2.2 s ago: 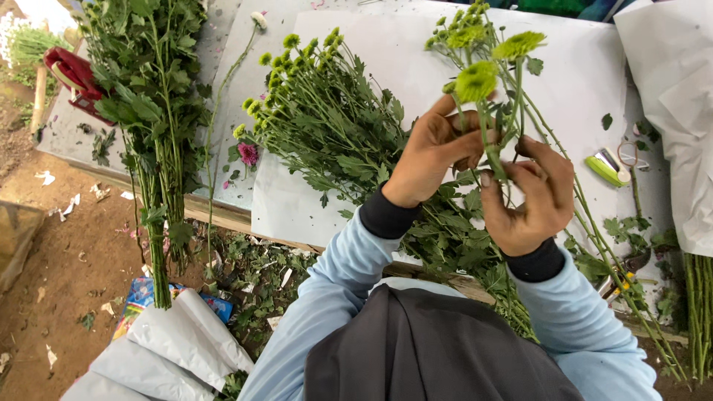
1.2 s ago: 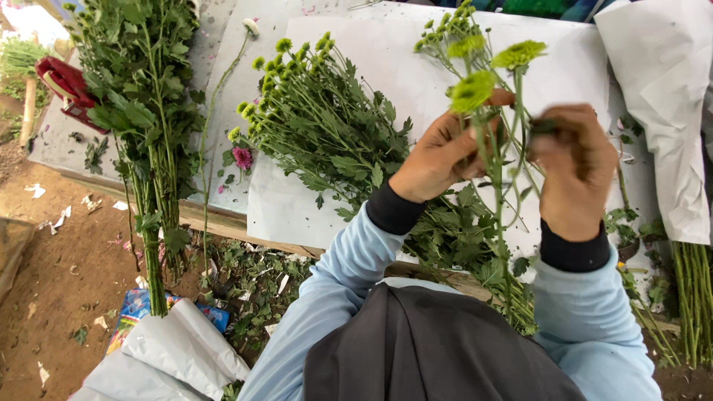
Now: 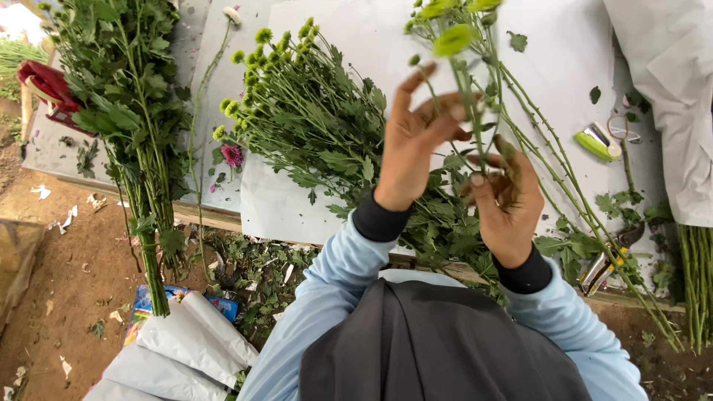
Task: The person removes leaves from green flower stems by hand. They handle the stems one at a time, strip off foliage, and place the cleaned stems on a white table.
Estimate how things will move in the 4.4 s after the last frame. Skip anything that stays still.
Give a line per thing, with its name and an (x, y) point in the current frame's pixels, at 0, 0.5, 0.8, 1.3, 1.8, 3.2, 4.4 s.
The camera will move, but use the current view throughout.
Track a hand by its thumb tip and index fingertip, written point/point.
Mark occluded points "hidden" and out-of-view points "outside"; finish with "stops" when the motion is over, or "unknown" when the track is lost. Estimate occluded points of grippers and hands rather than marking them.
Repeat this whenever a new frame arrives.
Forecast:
green chrysanthemum stem: (483, 173) (484, 170) (477, 163) (484, 152) (526, 128) hidden hidden
green chrysanthemum stem: hidden hidden hidden hidden hidden (405, 112) (460, 75)
left hand: (458, 115)/(434, 68) (439, 124)/(450, 109) (464, 139)/(450, 116) (480, 145)/(481, 141) (381, 94)/(381, 99) (357, 76)/(343, 41) (435, 39)/(441, 15)
right hand: (478, 175)/(501, 140) (490, 145)/(505, 139) (484, 136)/(497, 138) (479, 129)/(492, 131) (548, 183)/(540, 150) (414, 125)/(417, 126) (453, 61)/(461, 62)

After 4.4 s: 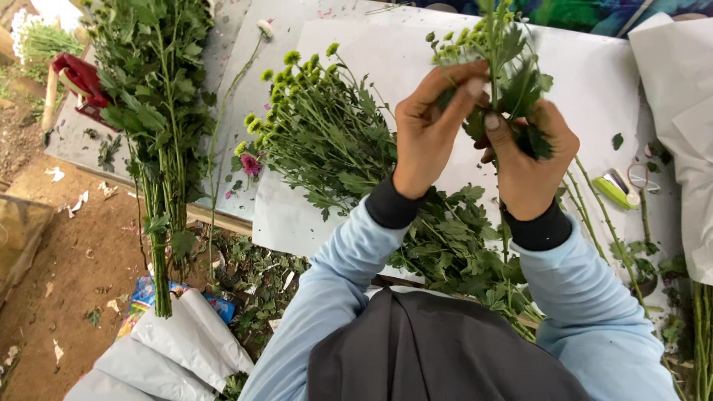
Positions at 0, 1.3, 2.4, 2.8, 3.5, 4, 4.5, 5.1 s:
green chrysanthemum stem: (496, 128) (426, 145) (471, 193) (474, 195) (490, 205) (486, 201) (478, 200) (485, 177)
left hand: (475, 93)/(484, 72) (344, 22)/(359, 31) (461, 165)/(467, 157) (468, 176)/(475, 169) (481, 184)/(493, 183) (473, 174)/(489, 175) (467, 174)/(479, 188) (416, 107)/(423, 88)
right hand: (489, 114)/(497, 114) (477, 242)/(486, 238) (456, 126)/(463, 133) (475, 115)/(501, 129) (491, 119)/(478, 106) (500, 170)/(498, 179) (496, 163)/(491, 161) (507, 236)/(508, 207)

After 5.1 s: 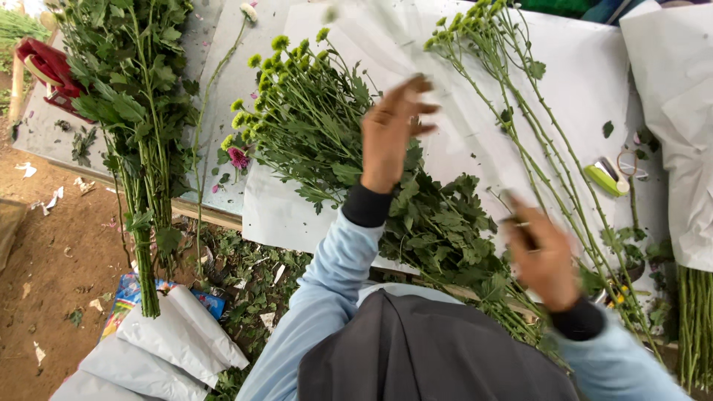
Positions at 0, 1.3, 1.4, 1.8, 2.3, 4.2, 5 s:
green chrysanthemum stem: hidden (417, 155) (428, 141) (458, 145) (452, 140) (370, 173) (468, 204)
left hand: (415, 95)/(423, 75) (364, 114)/(364, 105) (360, 116)/(362, 111) (364, 98)/(329, 93) (433, 87)/(440, 73) (231, 25)/(253, 27) (473, 203)/(468, 191)
right hand: (507, 227)/(508, 198) (421, 182)/(429, 160) (427, 160)/(437, 166) (465, 162)/(465, 183) (463, 137)/(447, 153) (484, 274)/(465, 265) (471, 209)/(475, 203)

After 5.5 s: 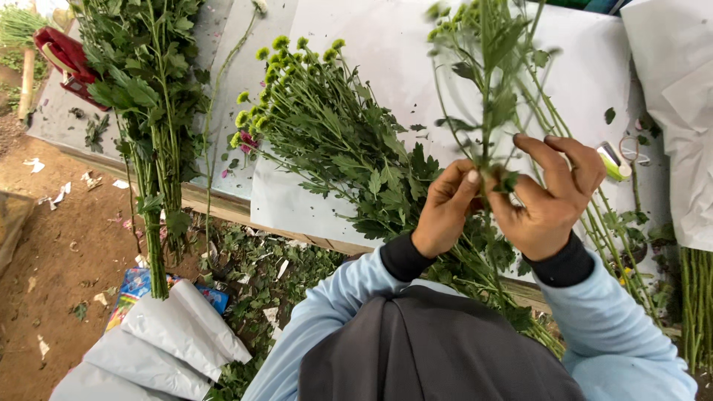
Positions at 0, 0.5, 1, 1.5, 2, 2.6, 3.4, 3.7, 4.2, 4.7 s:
green chrysanthemum stem: (485, 178) (494, 189) (497, 193) (514, 194) (530, 202) (517, 206) (525, 219) (522, 214) (510, 211) (500, 203)
left hand: (473, 178)/(485, 180) (490, 201)/(501, 202) (492, 200)/(510, 211) (510, 207)/(525, 215) (524, 215)/(544, 226) (507, 207)/(526, 226) (510, 224)/(541, 238) (509, 227)/(525, 245) (505, 222)/(511, 248) (493, 204)/(521, 211)
right hand: (485, 165)/(519, 193) (502, 150)/(512, 153) (500, 162)/(512, 168) (534, 136)/(563, 149) (562, 120)/(589, 69) (542, 154)/(550, 161) (587, 76)/(602, 82) (537, 159)/(548, 143) (528, 165)/(513, 171) (524, 188)/(520, 181)

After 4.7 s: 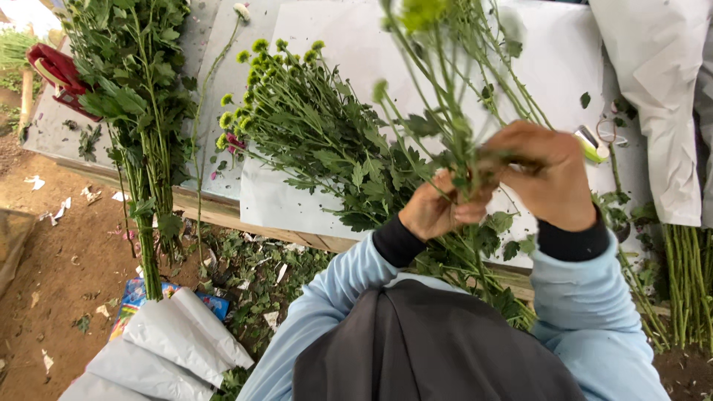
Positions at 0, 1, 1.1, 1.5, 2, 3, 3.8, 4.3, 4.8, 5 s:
green chrysanthemum stem: (466, 178) (485, 167) (488, 170) (493, 173) (467, 172) (458, 161) (447, 155) (417, 143) (444, 141) (464, 140)
left hand: (458, 178)/(485, 184) (469, 149)/(471, 140) (476, 161)/(476, 138) (493, 163)/(474, 175) (454, 92)/(425, 70) (481, 100)/(485, 111) (444, 95)/(455, 99) (372, 64)/(381, 72) (432, 89)/(416, 65) (454, 106)/(449, 84)
right hand: (488, 162)/(481, 154) (480, 185)/(470, 166) (486, 186)/(480, 166) (491, 178)/(479, 163) (466, 190)/(454, 174) (479, 137)/(466, 143) (445, 146)/(455, 129) (426, 170)/(447, 158) (451, 133)/(454, 119) (455, 92)/(464, 91)

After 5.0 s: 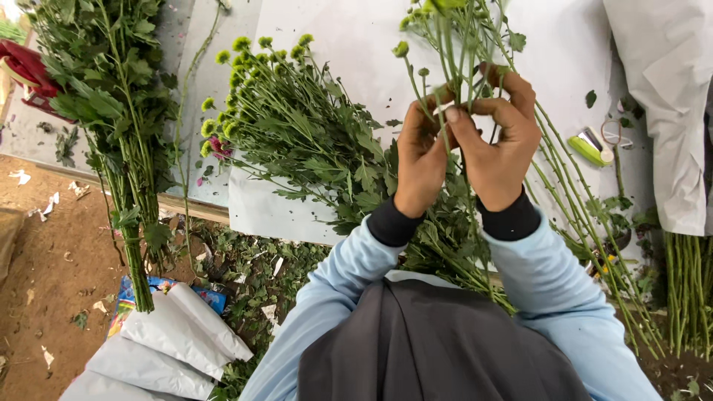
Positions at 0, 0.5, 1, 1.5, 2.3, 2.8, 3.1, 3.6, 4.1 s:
green chrysanthemum stem: (463, 162) (449, 172) (534, 129) (515, 109) hidden hidden hidden hidden hidden
green chrysanthemum stem: hidden hidden hidden hidden (380, 147) (363, 132) (342, 109) (322, 125) (434, 145)
left hand: (453, 122)/(447, 98) (405, 103)/(416, 76) (413, 130)/(413, 95) (389, 156)/(386, 129) (345, 139)/(338, 140) (318, 80)/(318, 44) (303, 29)/(318, 23) (258, 53)/outside (414, 106)/(417, 45)
right hand: (454, 112)/(464, 110) (457, 199)/(458, 169) (531, 116)/(529, 91) (501, 99)/(500, 83) (384, 166)/(388, 154) (362, 154)/(373, 152) (342, 111)/(351, 89) (350, 156)/(371, 180) (418, 122)/(424, 116)

